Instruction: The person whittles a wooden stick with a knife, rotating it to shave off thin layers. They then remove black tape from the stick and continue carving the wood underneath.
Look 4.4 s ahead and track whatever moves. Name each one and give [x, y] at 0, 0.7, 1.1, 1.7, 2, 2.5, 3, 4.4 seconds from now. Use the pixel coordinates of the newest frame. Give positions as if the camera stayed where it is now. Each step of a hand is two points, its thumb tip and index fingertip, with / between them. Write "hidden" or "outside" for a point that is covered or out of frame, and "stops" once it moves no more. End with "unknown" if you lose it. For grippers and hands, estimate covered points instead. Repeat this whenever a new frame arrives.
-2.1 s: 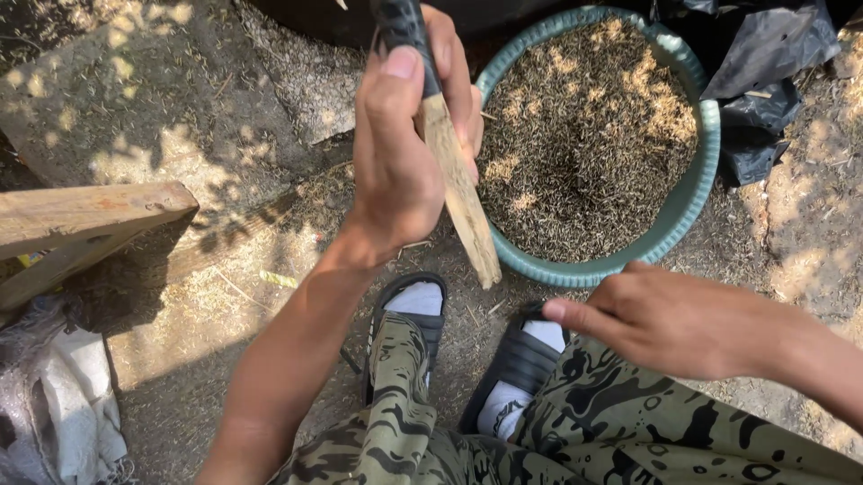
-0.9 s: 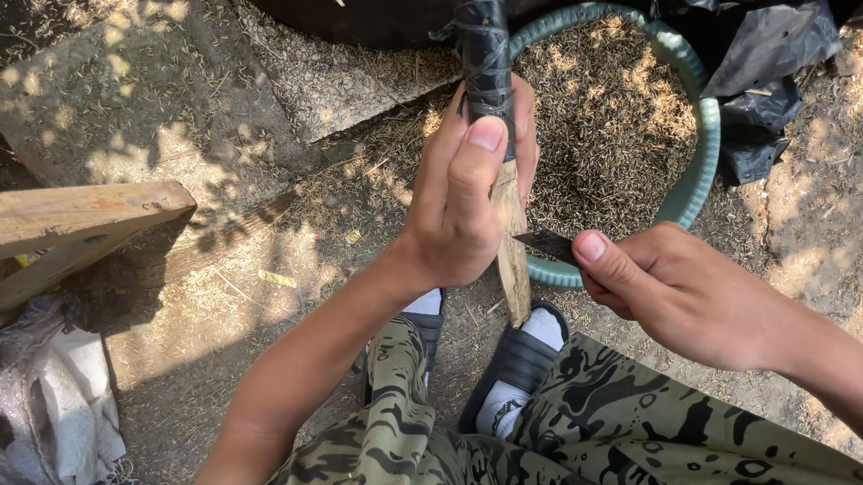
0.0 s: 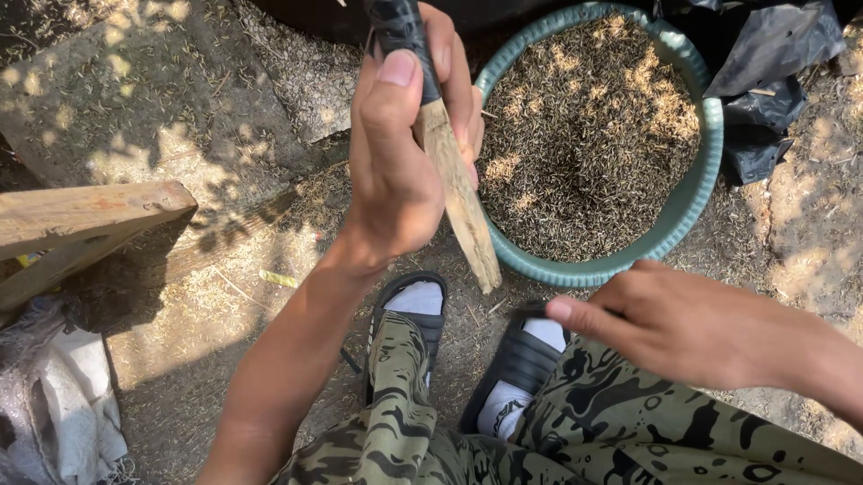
wooden stick wrapped with black tape: [433, 113] [514, 175] [508, 173] [438, 112] [461, 138] [523, 180] [512, 177] [525, 182]
small knife with black handle: [542, 310] [571, 249] [557, 262] [532, 350] [582, 254] [572, 244] [554, 260] [570, 248]
left hand: [410, 56]/[446, 85] [510, 121]/[529, 141] [495, 124]/[523, 144] [416, 58]/[457, 95] [450, 79]/[478, 112] [518, 133]/[541, 138] [501, 129]/[525, 153] [527, 131]/[536, 152]
right hand: [575, 315]/[659, 352] [597, 247]/[666, 328] [576, 270]/[654, 340] [555, 338]/[643, 377] [601, 262]/[663, 332] [599, 241]/[659, 324] [572, 270]/[651, 339] [596, 245]/[654, 330]

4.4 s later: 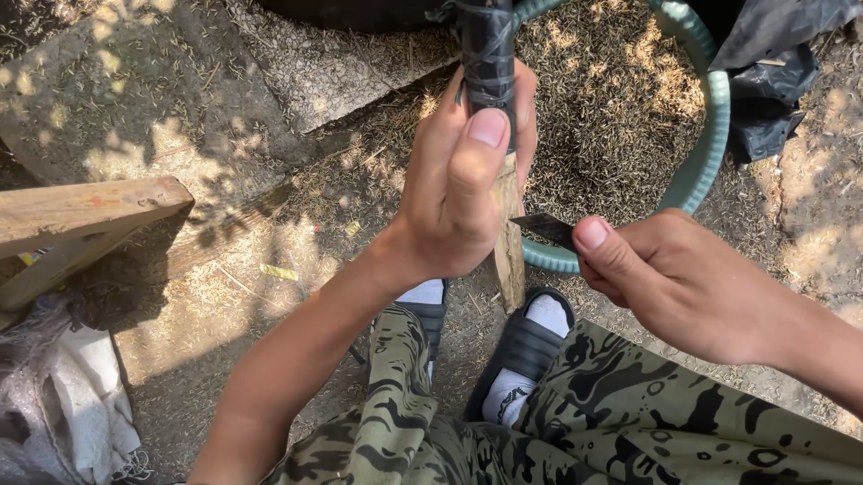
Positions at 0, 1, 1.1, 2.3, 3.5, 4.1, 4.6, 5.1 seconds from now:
wooden stick wrapped with black tape: [507, 164] [405, 95] [369, 76] [478, 164] [490, 172] [460, 148] [425, 120] [358, 97]
small knife with black handle: [564, 233] [522, 326] [523, 331] [542, 273] [547, 254] [539, 266] [535, 274] hidden
left hand: [504, 110]/[520, 133] [385, 44]/[428, 77] [336, 14]/[393, 60] [460, 113]/[492, 125] [481, 123]/[507, 135] [434, 99]/[470, 116] [393, 69]/[442, 92] [300, 33]/[372, 89]
right hand: [590, 230]/[652, 315] [553, 309]/[635, 351] [551, 323]/[627, 356] [559, 279]/[645, 346] [567, 257]/[655, 330] [554, 269]/[636, 346] [552, 282]/[633, 348] [572, 285]/[628, 324]

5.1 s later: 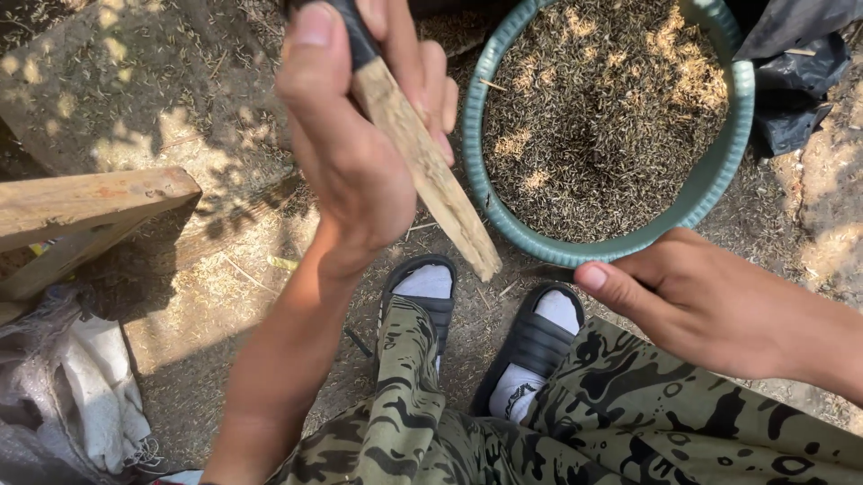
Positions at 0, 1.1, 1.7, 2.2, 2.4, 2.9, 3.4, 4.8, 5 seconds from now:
wooden stick wrapped with black tape: [374, 78] [519, 293] [494, 221] [531, 211] [543, 205] [546, 201] [557, 197] [543, 198] [541, 200]
small knife with black handle: hidden [701, 150] [716, 46] [615, 219] [618, 224] [622, 217] [626, 223] [615, 215] [617, 212]
left hand: [313, 7]/[388, 70] [410, 250]/[511, 264] [519, 221]/[524, 210] [553, 223]/[551, 197] [574, 218]/[572, 176] [583, 210]/[577, 156] [592, 204]/[587, 147] [571, 200]/[560, 190] [573, 202]/[559, 195]
right hand: [589, 279]/[646, 320] [615, 226]/[620, 189] [637, 98]/[695, 108] [594, 225]/[650, 230] [584, 230]/[654, 232] [589, 223]/[660, 227] [591, 231]/[668, 234] [582, 226]/[657, 235] [584, 224]/[656, 234]

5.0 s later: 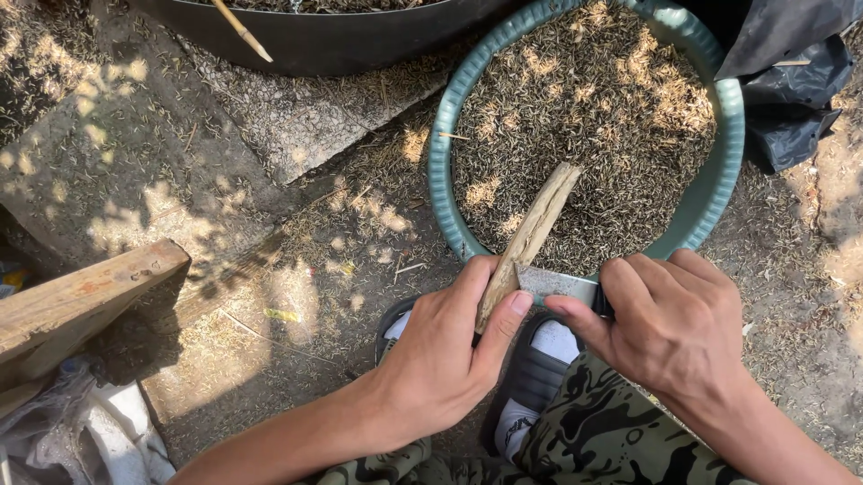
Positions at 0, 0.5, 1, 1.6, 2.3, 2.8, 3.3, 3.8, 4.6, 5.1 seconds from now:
wooden stick wrapped with black tape: [496, 294] [497, 290] [500, 283] stops
small knife with black handle: [583, 290] [578, 291] [572, 291] [575, 283] [572, 285] [568, 281] stops
left hand: [525, 301]/[517, 283] [524, 299]/[514, 276] [526, 297]/[517, 268] [523, 287]/[506, 289] [518, 288]/[509, 278] [517, 283]/[498, 294] [519, 286]/[512, 270] [519, 288]/[515, 241] [524, 292]/[518, 244] [519, 290]/[512, 265]
right hand: [550, 304]/[624, 312] [548, 304]/[622, 314] [543, 305]/[616, 312] [545, 293]/[613, 309] [539, 295]/[612, 312] [534, 291]/[604, 308] stops

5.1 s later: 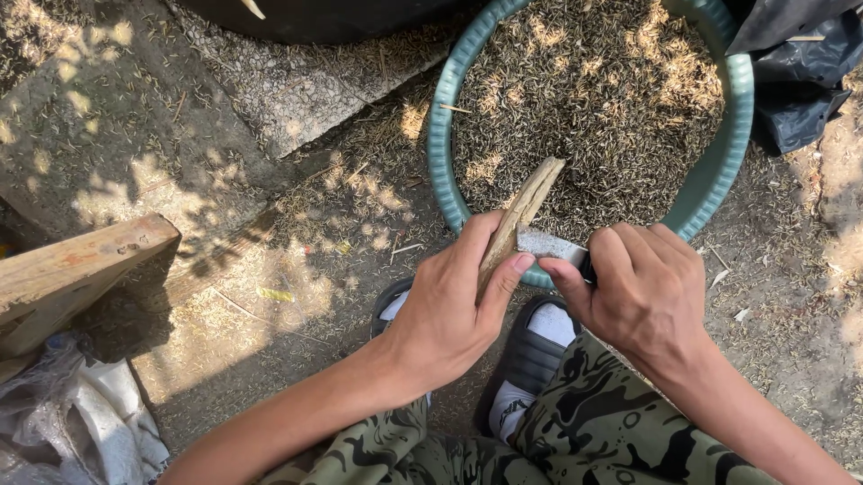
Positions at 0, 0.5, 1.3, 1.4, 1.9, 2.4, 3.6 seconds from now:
wooden stick wrapped with black tape: [499, 251] [498, 253] [492, 252] [490, 252] [485, 251] [488, 235] [485, 242]
small knife with black handle: [570, 252] [570, 252] [565, 251] [565, 250] [564, 247] [561, 235] [560, 238]
left hand: [523, 260]/[516, 236] [523, 258]/[511, 255] [519, 255]/[511, 243] [520, 254]/[506, 249] [517, 251]/[493, 261] [521, 235]/[490, 229] [518, 237]/[494, 245]
right hand: [538, 263]/[606, 279] [538, 261]/[604, 280] [535, 258]/[598, 279] [537, 256]/[597, 279] [537, 254]/[593, 280] [535, 241]/[593, 273] [533, 245]/[591, 270]

